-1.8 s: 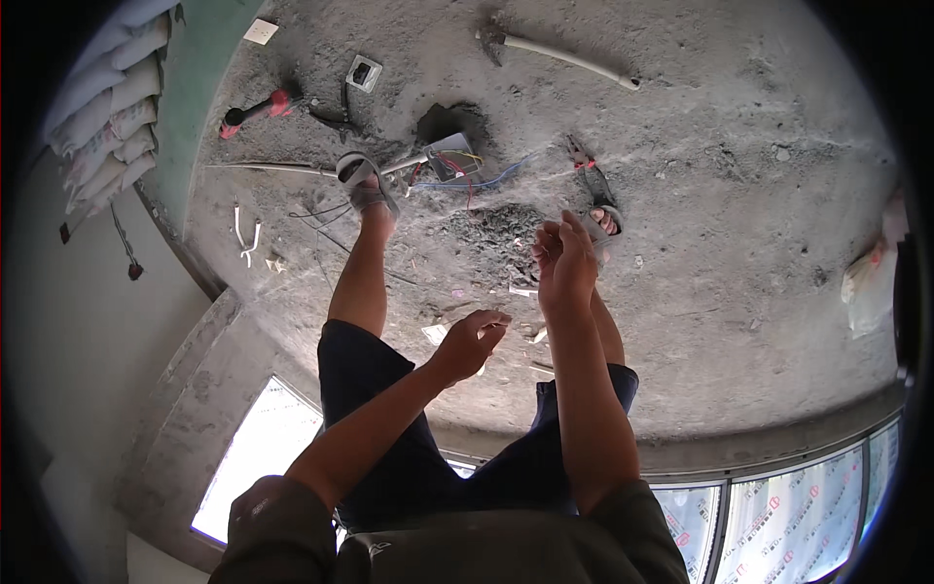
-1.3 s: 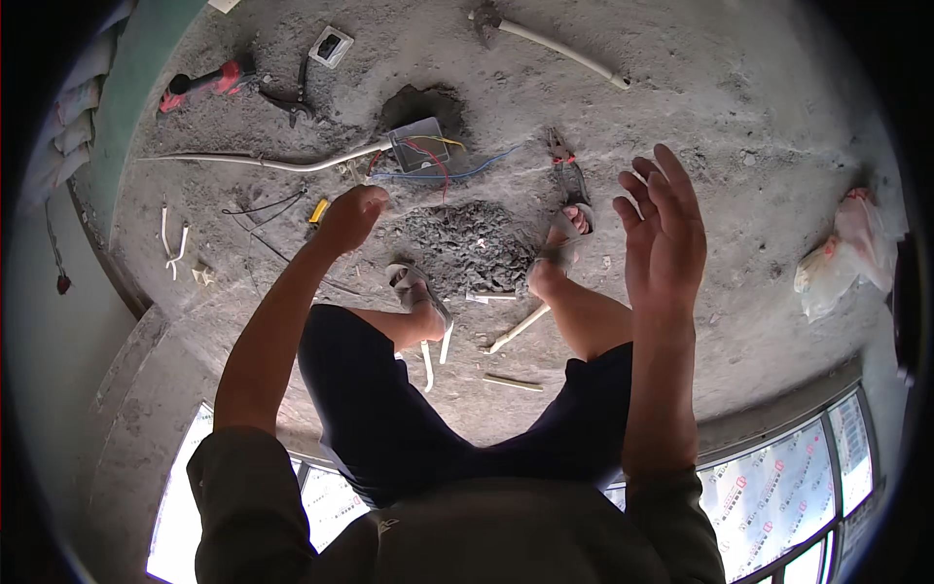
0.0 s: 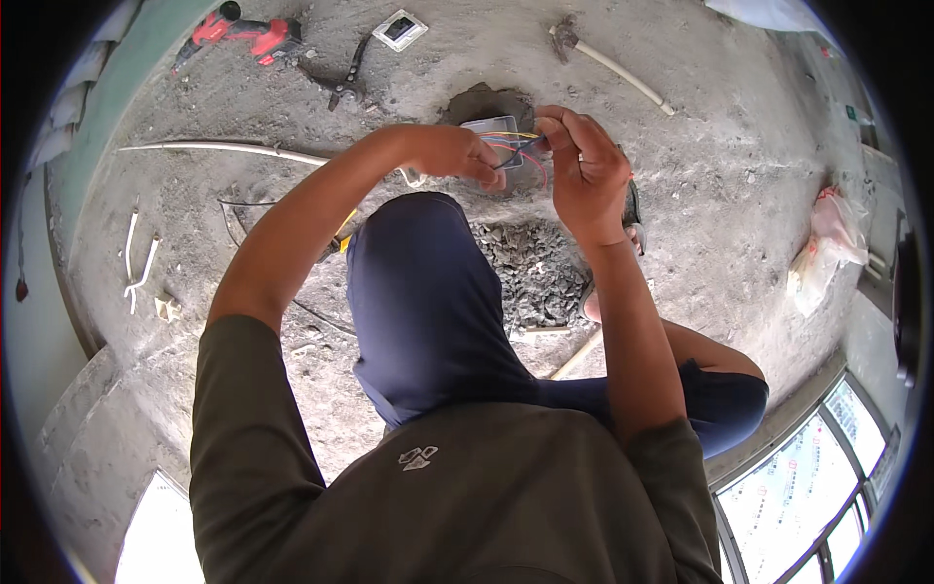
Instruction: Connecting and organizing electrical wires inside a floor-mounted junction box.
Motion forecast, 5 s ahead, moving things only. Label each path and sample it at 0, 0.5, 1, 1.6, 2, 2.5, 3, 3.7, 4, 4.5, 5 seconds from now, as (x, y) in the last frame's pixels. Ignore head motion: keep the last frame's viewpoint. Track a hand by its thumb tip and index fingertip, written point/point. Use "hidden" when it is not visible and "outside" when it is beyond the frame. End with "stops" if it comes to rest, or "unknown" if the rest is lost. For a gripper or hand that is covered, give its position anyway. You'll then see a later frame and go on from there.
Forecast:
red and black pliers: (633, 207) (633, 207) (633, 207) (633, 207) (622, 179) (629, 157) (552, 126) (546, 136) (552, 136) (557, 128) (539, 136)
blue electrical wire: (514, 155) (450, 101) (427, 115) (548, 158) (539, 130) (544, 123) (510, 73) (507, 78) (513, 81) (519, 84) (511, 90)
left hand: (495, 182)/(491, 183) (448, 130)/(461, 138) (396, 143)/(410, 138) (523, 137)/(526, 137) (521, 128)/(526, 127) (539, 129)/(536, 128) (504, 77)/(509, 77) (496, 77)/(504, 76) (505, 79)/(511, 80) (503, 92)/(509, 93) (498, 92)/(503, 92)
right hand: (556, 122)/(549, 115) (465, 85)/(456, 76) (471, 102)/(464, 100) (642, 170)/(645, 166) (610, 211)/(638, 188) (619, 180)/(641, 171) (543, 143)/(523, 145) (532, 149)/(536, 150) (538, 150)/(545, 159) (551, 151)/(558, 148) (533, 150)/(541, 152)

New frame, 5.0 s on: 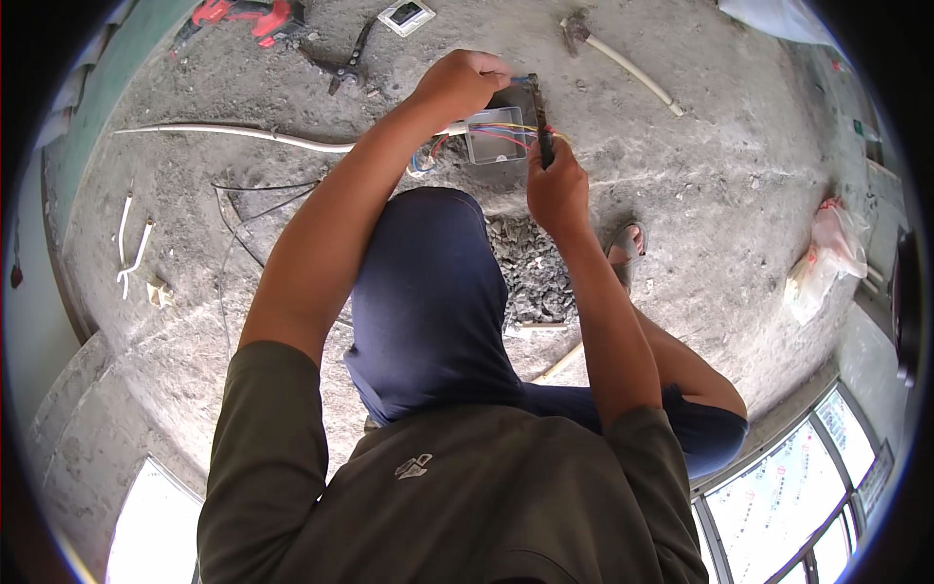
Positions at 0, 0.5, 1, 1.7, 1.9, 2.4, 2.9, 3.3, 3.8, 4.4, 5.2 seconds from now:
red and black pliers: (543, 128) (535, 135) (487, 150) (521, 221) (532, 215) (522, 224) (509, 224) (504, 231) (497, 227) (509, 230) (509, 230)
blue electrical wire: (515, 80) (500, 84) (433, 122) (413, 187) (416, 184) (417, 186) (420, 190) (419, 190) (445, 185) (434, 194) (430, 176)
left hand: (502, 82)/(507, 81) (481, 84)/(492, 82) (414, 130)/(422, 135) (407, 148)/(407, 147) (408, 148)/(409, 148) (407, 147)/(406, 147) (413, 144)/(409, 145) (418, 138)/(413, 140) (431, 144)/(428, 150) (428, 143)/(423, 147) (432, 137)/(420, 136)
right hand: (535, 143)/(543, 145) (527, 156)/(535, 151) (485, 174)/(499, 164) (519, 237)/(530, 226) (524, 235)/(533, 225) (517, 239)/(526, 227) (505, 239)/(513, 227) (510, 258)/(522, 232) (499, 236)/(500, 216) (505, 118)/(497, 129) (480, 141)/(472, 151)

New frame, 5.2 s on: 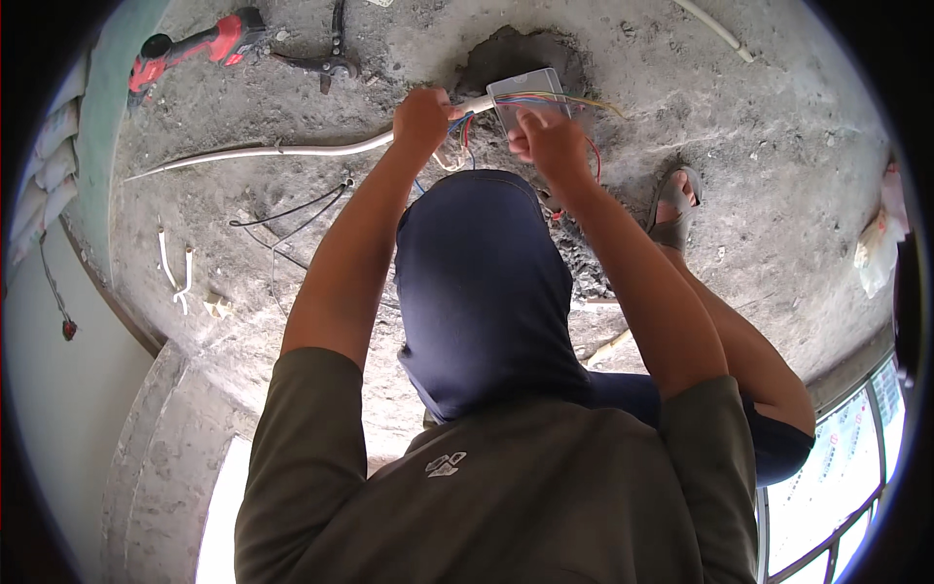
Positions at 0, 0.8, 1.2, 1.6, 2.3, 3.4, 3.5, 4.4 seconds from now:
blue electrical wire: (470, 153) (427, 185) (418, 186) (445, 193) (445, 190) (434, 201) (432, 199) (445, 197)
left hand: (463, 108)/(449, 108) (461, 102)/(445, 101) (464, 111)/(448, 109) (463, 107)/(446, 100) (454, 107)/(448, 99) (444, 137)/(446, 141) (445, 134)/(446, 140) (455, 133)/(453, 138)
right hand: (519, 114)/(512, 125) (427, 134)/(420, 134) (432, 131)/(424, 134) (472, 126)/(471, 128) (462, 100)/(459, 98) (426, 126)/(427, 125) stops

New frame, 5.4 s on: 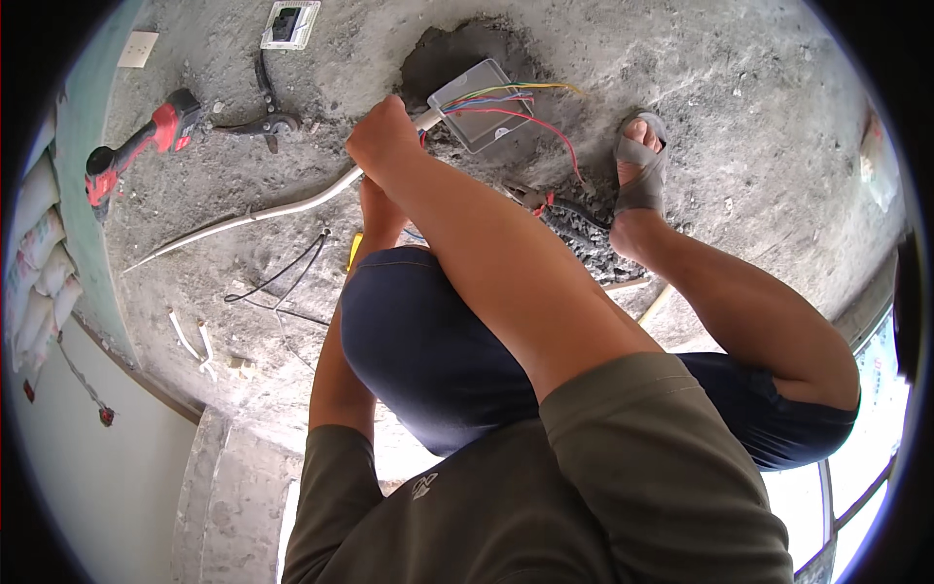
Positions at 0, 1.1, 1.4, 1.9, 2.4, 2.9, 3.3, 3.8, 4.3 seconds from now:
blue electrical wire: (414, 235) (438, 220) (441, 218) (441, 213) (438, 218) (433, 212) (434, 209) (443, 216) (450, 216)
gray square junction box: (480, 105) (480, 105) (470, 120) (469, 122) (469, 116) stops
left hand: (420, 172)/(404, 162) (403, 151)/(405, 145) (407, 149)/(408, 143) (407, 150)/(408, 143) (407, 149)/(409, 143) (413, 154)/(409, 148) (404, 140)/(405, 136) (412, 143)/(414, 141) (413, 145)/(416, 142)
right hand: (380, 154)/(379, 152) (420, 112)/(415, 108) (479, 102)/(473, 93) (444, 88)/(432, 79) (423, 117)/(418, 106) (426, 111)/(421, 105) (426, 103)/(425, 97) (412, 100)/(414, 98) (414, 97)/(417, 94)

